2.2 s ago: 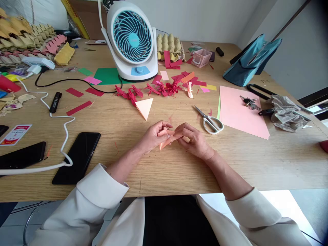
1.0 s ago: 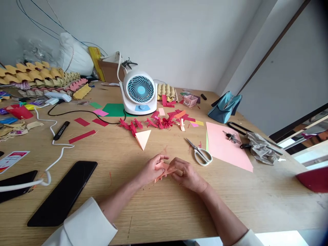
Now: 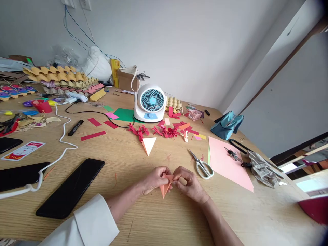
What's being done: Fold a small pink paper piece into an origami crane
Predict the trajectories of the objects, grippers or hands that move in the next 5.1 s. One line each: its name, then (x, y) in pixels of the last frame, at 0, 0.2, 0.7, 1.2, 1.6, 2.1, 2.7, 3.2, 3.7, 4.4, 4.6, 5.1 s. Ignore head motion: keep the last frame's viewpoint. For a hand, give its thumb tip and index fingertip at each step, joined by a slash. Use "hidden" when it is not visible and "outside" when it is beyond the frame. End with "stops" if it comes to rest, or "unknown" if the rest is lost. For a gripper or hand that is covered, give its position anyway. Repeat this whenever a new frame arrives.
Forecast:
small pink folded origami paper: (166, 184) (167, 186) (168, 178) (170, 174) (171, 174) (172, 173) (174, 174) (172, 175) (171, 176) (175, 174) (175, 175) (171, 175)
left hand: (174, 184)/(170, 178) (174, 183)/(172, 177) (172, 178)/(175, 174) (170, 179)/(173, 172) (170, 177)/(175, 172) (167, 175)/(173, 172) (169, 177)/(172, 176) (174, 176)/(176, 178) (173, 176)/(174, 179) (170, 175)/(172, 174) stops
right hand: (173, 183)/(174, 183) (175, 183)/(175, 183) (179, 178)/(176, 176) (179, 176)/(177, 177) (179, 175)/(177, 171) (180, 173)/(179, 174) (181, 174)/(178, 177) (177, 174)/(177, 173) (178, 172)/(178, 174) (181, 174)/(179, 177) (180, 175)/(178, 178) (180, 175)/(176, 174)

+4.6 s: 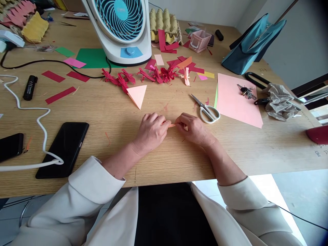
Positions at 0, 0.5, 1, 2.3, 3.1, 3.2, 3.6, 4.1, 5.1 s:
small pink folded origami paper: (172, 125) (168, 125) (166, 126) (169, 127) (170, 131) (169, 131) (171, 132) (171, 130) (171, 126)
right hand: (179, 124)/(177, 127) (178, 124)/(173, 123) (177, 122)/(175, 125) (174, 125)/(174, 122) (175, 126)/(173, 124) (175, 127)/(173, 124) (175, 125)/(173, 124) (172, 127)/(173, 120) (172, 122)/(176, 122)

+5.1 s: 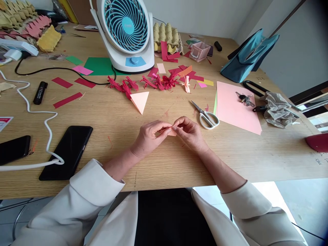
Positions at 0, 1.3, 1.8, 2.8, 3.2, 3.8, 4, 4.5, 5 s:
left hand: (169, 129)/(172, 128) (167, 128)/(168, 131) (168, 127)/(167, 129) (165, 123)/(165, 127) (166, 124)/(166, 127) (165, 127)/(166, 131) (165, 127)/(168, 129) (168, 129)/(168, 131) (168, 128)/(167, 132)
right hand: (173, 127)/(176, 127) (172, 129)/(173, 130) (175, 126)/(175, 129) (179, 124)/(180, 126) (180, 124)/(180, 126) (178, 127)/(179, 129) (178, 126)/(179, 129) (174, 129)/(176, 131) (174, 128)/(175, 131)

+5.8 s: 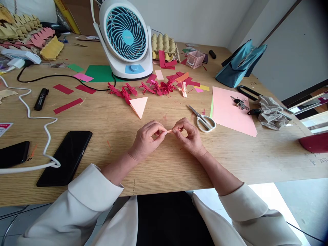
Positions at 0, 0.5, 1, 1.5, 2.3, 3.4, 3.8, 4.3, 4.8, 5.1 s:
left hand: (165, 132)/(166, 135) (163, 131)/(164, 135) (162, 132)/(166, 133) (170, 134)/(166, 123) (170, 132)/(160, 138) (170, 134)/(164, 139) (166, 133)/(167, 127) (165, 128)/(166, 132) (167, 128)/(168, 128) (171, 138)/(169, 123)
right hand: (173, 131)/(174, 133) (174, 130)/(175, 131) (178, 123)/(177, 122) (174, 129)/(175, 124) (168, 132)/(172, 133) (170, 131)/(172, 131) (170, 131)/(172, 130) (171, 131)/(173, 130) (173, 131)/(171, 131) (172, 128)/(172, 130)

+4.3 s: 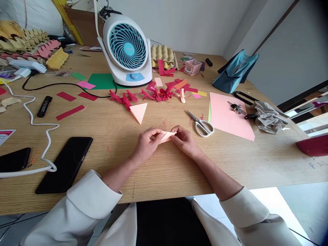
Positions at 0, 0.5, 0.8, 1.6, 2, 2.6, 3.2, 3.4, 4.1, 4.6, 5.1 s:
small pink folded origami paper: (167, 136) (166, 138) (167, 136) (168, 136) (169, 137) (169, 138) (163, 145) (164, 144) (163, 148) stops
left hand: (164, 133)/(165, 137) (166, 133)/(167, 133) (170, 143)/(168, 128) (162, 141)/(163, 145) (162, 143)/(166, 146) (163, 145)/(167, 147) (165, 133)/(173, 138) (167, 134)/(175, 137) (170, 137)/(175, 144) (172, 139)/(177, 142) (172, 139)/(175, 143)

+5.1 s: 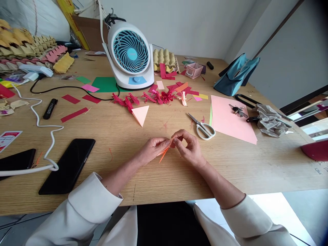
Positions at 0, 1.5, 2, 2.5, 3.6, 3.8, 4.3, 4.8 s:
small pink folded origami paper: (166, 149) (166, 149) (167, 144) (167, 145) (167, 144) (167, 144) (171, 144) (168, 144)
left hand: (172, 141)/(176, 145) (169, 142)/(169, 147) (170, 140)/(172, 136) (168, 141)/(172, 139) (169, 138)/(166, 138) (169, 139)/(167, 138) (169, 139)/(171, 136) (168, 141)/(171, 138)

